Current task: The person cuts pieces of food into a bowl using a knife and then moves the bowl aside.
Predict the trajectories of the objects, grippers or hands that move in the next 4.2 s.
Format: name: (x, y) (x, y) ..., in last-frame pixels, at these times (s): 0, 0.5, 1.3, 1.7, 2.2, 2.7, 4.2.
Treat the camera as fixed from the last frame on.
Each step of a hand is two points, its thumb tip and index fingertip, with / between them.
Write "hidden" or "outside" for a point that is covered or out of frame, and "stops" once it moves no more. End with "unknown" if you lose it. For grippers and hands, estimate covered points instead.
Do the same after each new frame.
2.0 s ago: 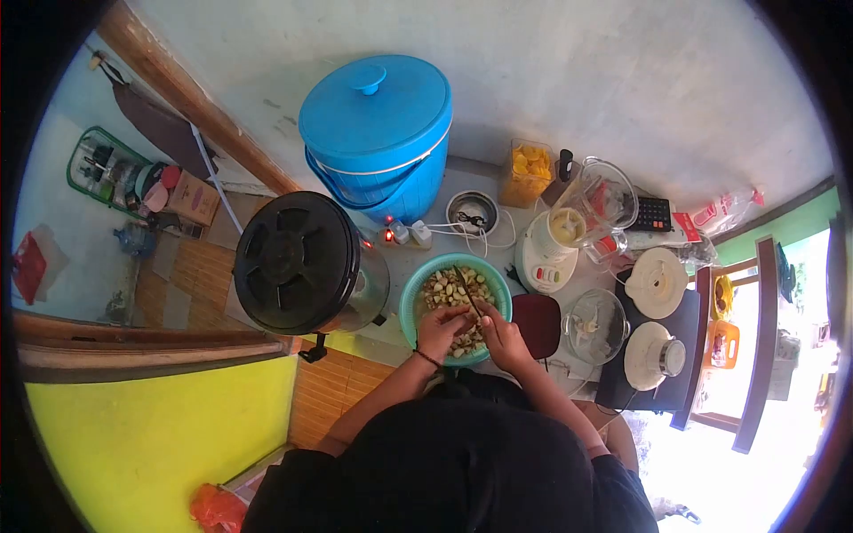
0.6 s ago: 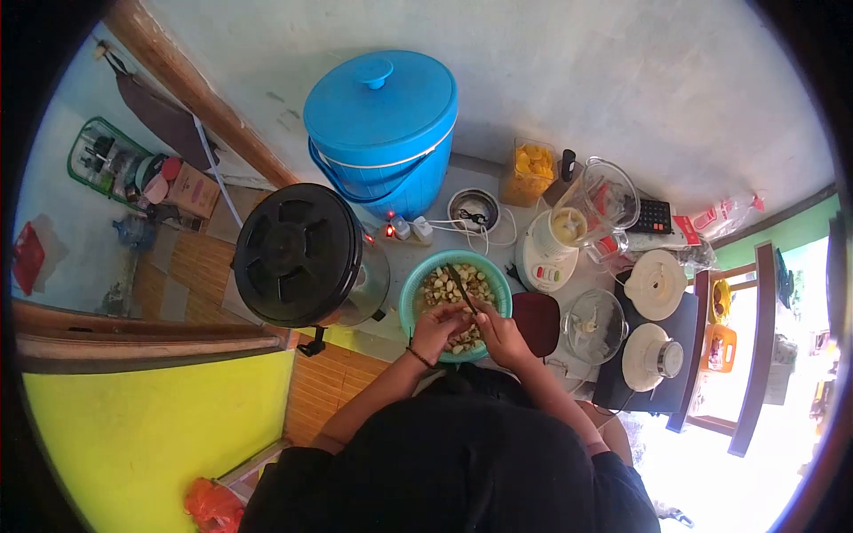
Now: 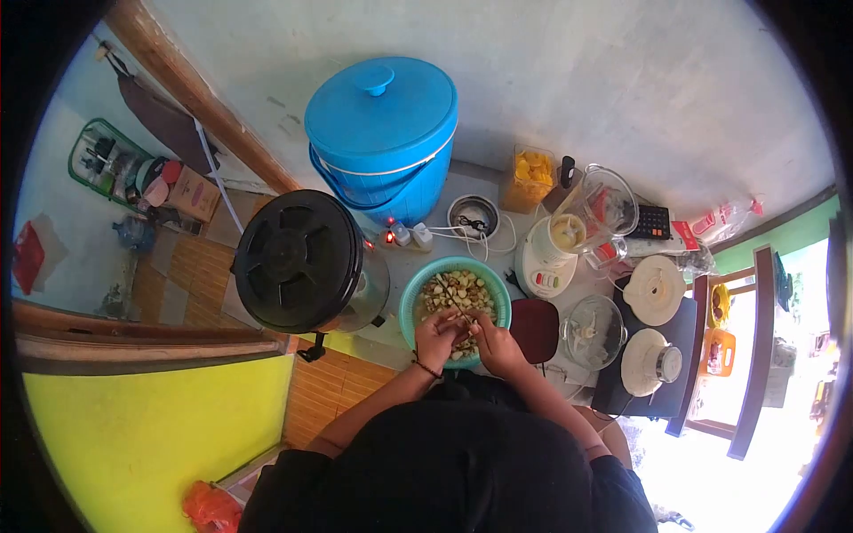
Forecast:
dark-bladed kitchen knife: (461, 306) (464, 316) (476, 310) (476, 310) (474, 302) (475, 314) (465, 324)
left hand: (458, 321)/(459, 312) (456, 328)/(457, 319) (445, 313)/(439, 292) (441, 305)/(438, 296) (463, 320)/(464, 311) (470, 326)/(468, 322) (466, 334)/(469, 331)
right hand: (475, 327)/(472, 314) (470, 330)/(472, 322) (481, 325)/(487, 303) (482, 324)/(486, 303) (486, 321)/(483, 300) (483, 323)/(482, 315) (470, 327)/(475, 324)

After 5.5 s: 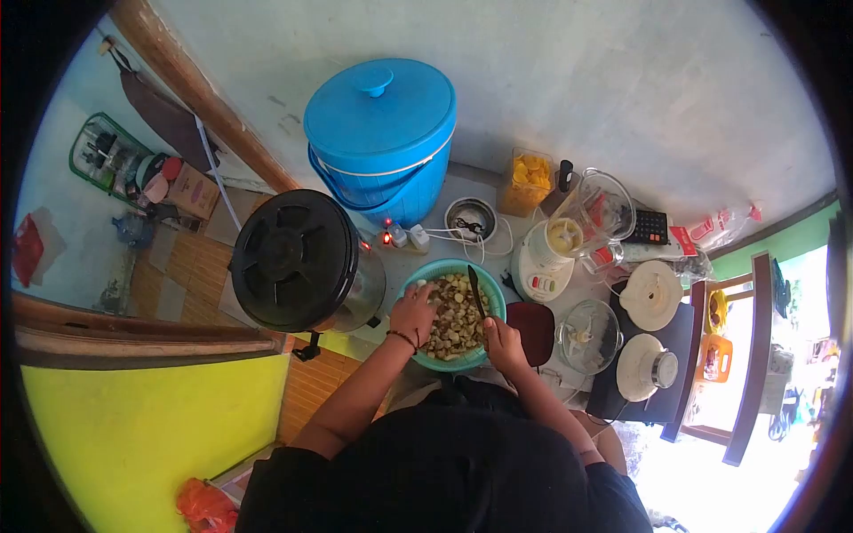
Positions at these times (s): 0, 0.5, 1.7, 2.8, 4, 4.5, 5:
dark-bladed kitchen knife: (478, 301) (480, 304) (477, 303) (482, 301) (481, 298) (463, 308) (467, 314)
left hand: (430, 314)/(433, 290) (476, 327)/(471, 311) (458, 339)/(468, 313) (456, 311)/(447, 300) (445, 332)/(446, 322) (460, 324)/(461, 315) (461, 325)/(462, 320)
right hand: (487, 321)/(486, 328) (490, 320)/(489, 334) (487, 320)/(486, 331) (490, 318)/(485, 329) (484, 326)/(490, 316) (479, 329)/(474, 312) (477, 334)/(475, 314)

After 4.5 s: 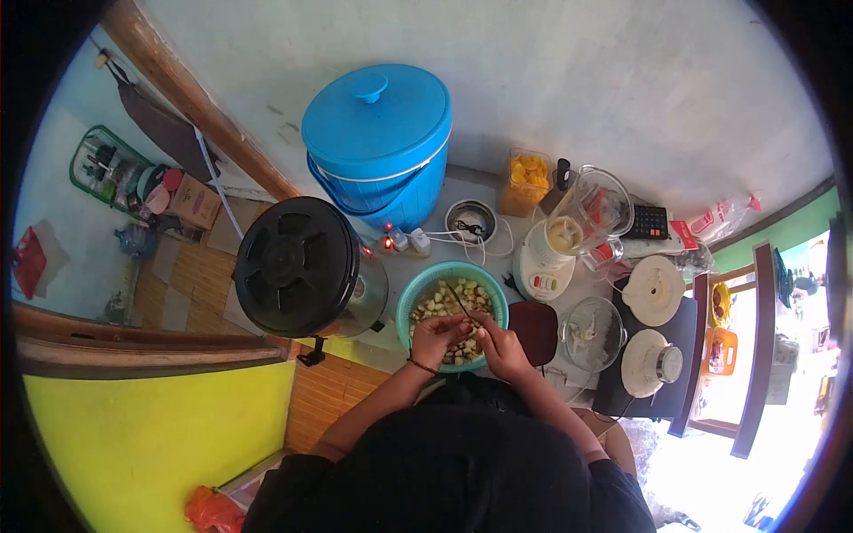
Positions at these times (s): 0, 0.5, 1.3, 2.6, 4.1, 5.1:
dark-bladed kitchen knife: (465, 309) (469, 315) (477, 300) (496, 295) stops
left hand: (463, 325)/(463, 317) (464, 326)/(464, 321) (458, 340)/(462, 318) (446, 330)/(444, 303) (447, 327)/(441, 325) (453, 334)/(456, 325)
right hand: (482, 329)/(476, 312) (480, 334)/(477, 314) (490, 320)/(489, 316) (497, 325)/(500, 309) stops

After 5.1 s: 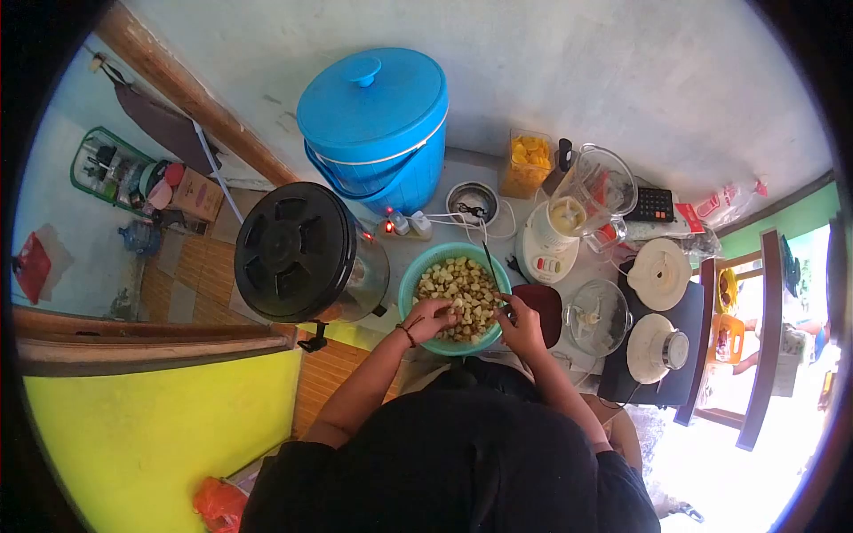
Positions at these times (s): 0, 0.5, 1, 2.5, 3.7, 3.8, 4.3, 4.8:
dark-bladed kitchen knife: (496, 280) (475, 289) (469, 294) (480, 280) (467, 294) (469, 297) (471, 302) (463, 299)
left hand: (455, 318)/(458, 309) (467, 305)/(470, 295) (464, 303)/(464, 298) (456, 308)/(455, 297) (464, 307)/(462, 299) (463, 308)/(463, 301) (467, 312)/(470, 315) (466, 321)/(466, 321)
right hand: (497, 314)/(499, 296) (489, 308)/(485, 299) (479, 314)/(477, 288) (492, 302)/(490, 295) (482, 314)/(478, 292) (479, 316)/(477, 294) (477, 317)/(478, 307) (479, 317)/(480, 316)

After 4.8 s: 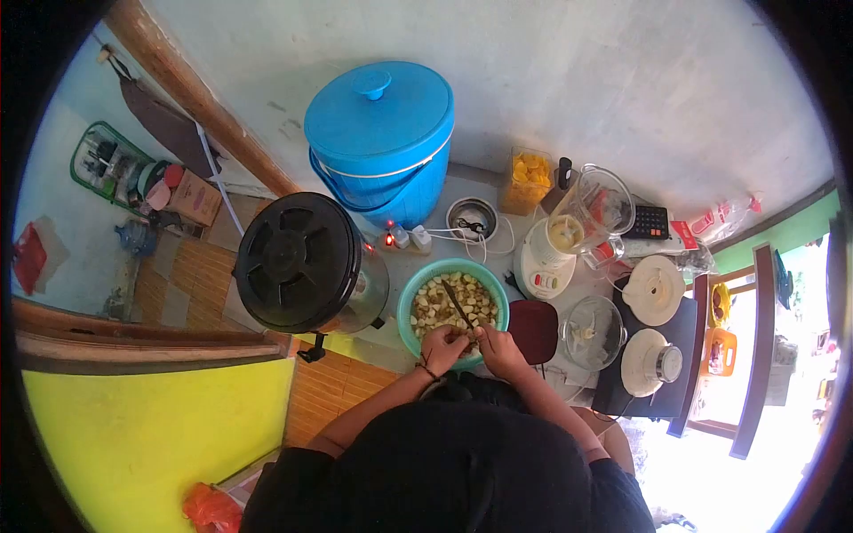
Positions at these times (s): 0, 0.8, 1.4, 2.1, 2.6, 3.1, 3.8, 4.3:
dark-bladed kitchen knife: (462, 313) (479, 296) (463, 304) (492, 289) (497, 288) (486, 293) (491, 293) (484, 298)
left hand: (465, 335)/(465, 335) (464, 313)/(465, 302) (466, 323)/(467, 322) (480, 334)/(491, 308) (435, 331)/(441, 324) (461, 292)/(459, 278) (474, 332)/(483, 327) (463, 318)/(464, 311)
right hand: (478, 331)/(479, 330) (493, 317)/(489, 308) (478, 325)/(479, 316) (501, 309)/(500, 300) (505, 307)/(503, 301) (497, 315)/(495, 306) (499, 312)/(496, 306) (496, 318)/(492, 308)

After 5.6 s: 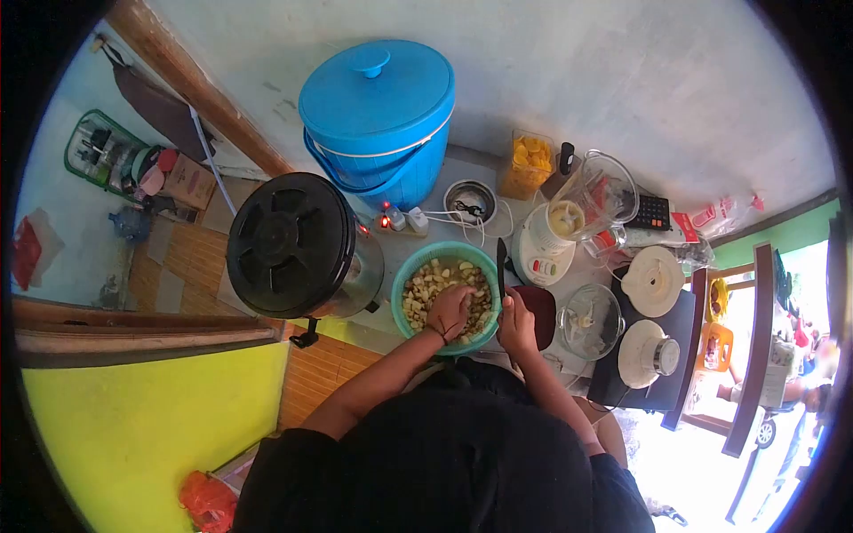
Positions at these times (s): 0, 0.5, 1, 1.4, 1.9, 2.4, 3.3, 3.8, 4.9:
dark-bladed kitchen knife: (501, 278) (503, 276) (498, 277) (494, 279) (491, 282) (492, 280) (489, 280) (474, 288) (519, 289)
left hand: (468, 303)/(473, 289) (482, 322)/(481, 296) (485, 321)/(484, 296) (472, 308)/(472, 297) (411, 269)/(446, 280) (447, 294)/(457, 289) (459, 316)/(463, 309) (456, 300)/(460, 291) (447, 311)/(448, 302)
right hand: (507, 297)/(505, 289) (508, 294)/(504, 289) (504, 296)/(498, 296) (501, 299)/(494, 300) (498, 300)/(494, 306) (500, 300)/(493, 300) (497, 299)/(491, 302) (486, 307)/(483, 302) (500, 309)/(499, 293)

